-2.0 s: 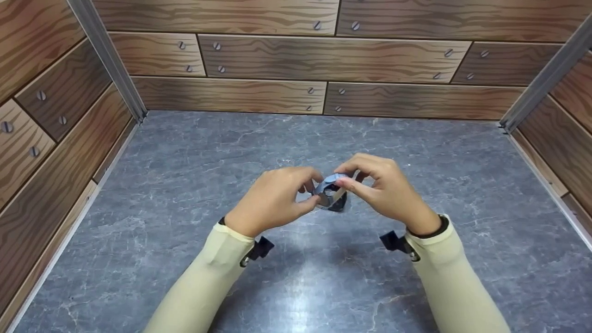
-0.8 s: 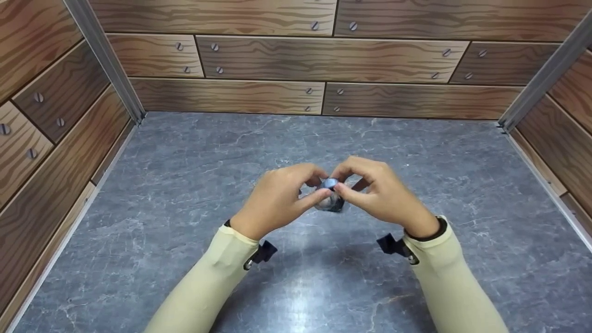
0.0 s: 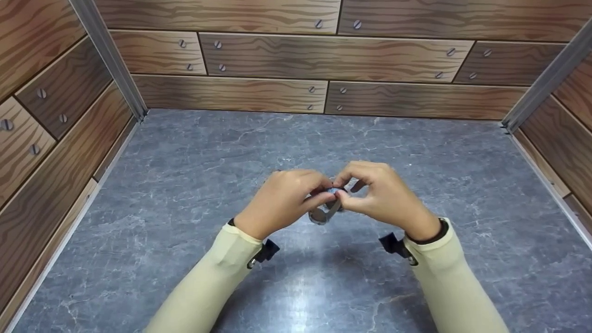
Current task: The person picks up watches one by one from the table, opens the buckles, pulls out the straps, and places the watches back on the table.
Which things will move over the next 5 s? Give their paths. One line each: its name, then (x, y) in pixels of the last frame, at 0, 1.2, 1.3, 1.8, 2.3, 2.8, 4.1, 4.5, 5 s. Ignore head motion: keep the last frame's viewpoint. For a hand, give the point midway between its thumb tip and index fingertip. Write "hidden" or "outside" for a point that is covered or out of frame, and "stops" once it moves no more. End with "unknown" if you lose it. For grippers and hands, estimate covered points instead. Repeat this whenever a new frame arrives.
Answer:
light blue strap watch: (325, 207) (328, 211) (328, 211) (328, 209) (331, 202) (330, 201) (327, 197) stops

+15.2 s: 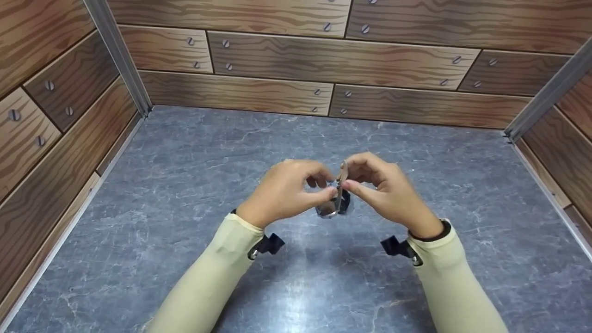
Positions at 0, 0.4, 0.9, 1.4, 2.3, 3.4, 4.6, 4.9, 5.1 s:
light blue strap watch: (332, 197) (332, 200) (331, 199) (330, 202) (335, 193) (343, 189) (340, 184) stops
left hand: (342, 190) (341, 190) (341, 191) (337, 194) (334, 188) (348, 192) (352, 180) stops
right hand: (350, 182) (344, 187) (342, 191) (342, 194) (350, 183) (362, 173) (354, 181) stops

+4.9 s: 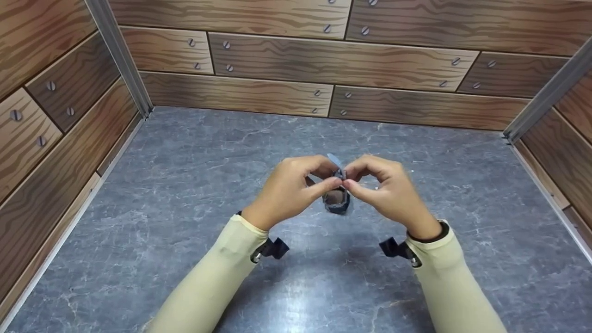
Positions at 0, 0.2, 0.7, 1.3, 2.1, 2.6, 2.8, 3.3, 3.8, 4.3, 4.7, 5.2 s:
light blue strap watch: (337, 185) (336, 184) (336, 183) (334, 187) (332, 184) (332, 182) (333, 181) (328, 183) (321, 187) (311, 190) (310, 195) (305, 199)
left hand: (348, 183) (348, 182) (348, 182) (345, 176) (334, 166) (330, 166) (331, 167) (333, 167) (326, 174) (316, 171) (312, 178) (308, 183)
right hand: (351, 185) (351, 184) (351, 184) (349, 184) (349, 185) (356, 178) (358, 175) (352, 172) (345, 177) (331, 176) (333, 175) (326, 181)

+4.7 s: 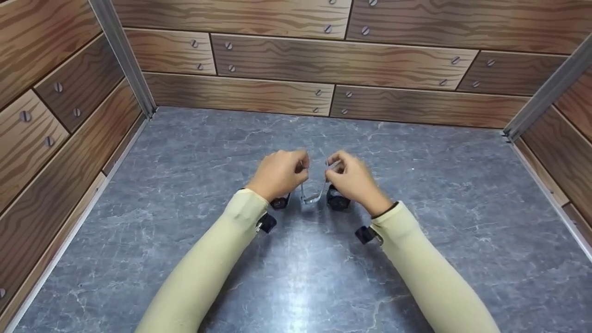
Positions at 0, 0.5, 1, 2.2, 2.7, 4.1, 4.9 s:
black round-faced watch: (338, 199) (338, 199) (338, 199) (338, 199) (338, 199) (344, 193) (352, 176)
left hand: (313, 176) (310, 181) (308, 179) (316, 167) (313, 175) (322, 188) (325, 174)
right hand: (335, 173) (328, 180) (330, 177) (363, 168) (367, 180) (360, 192) (365, 175)

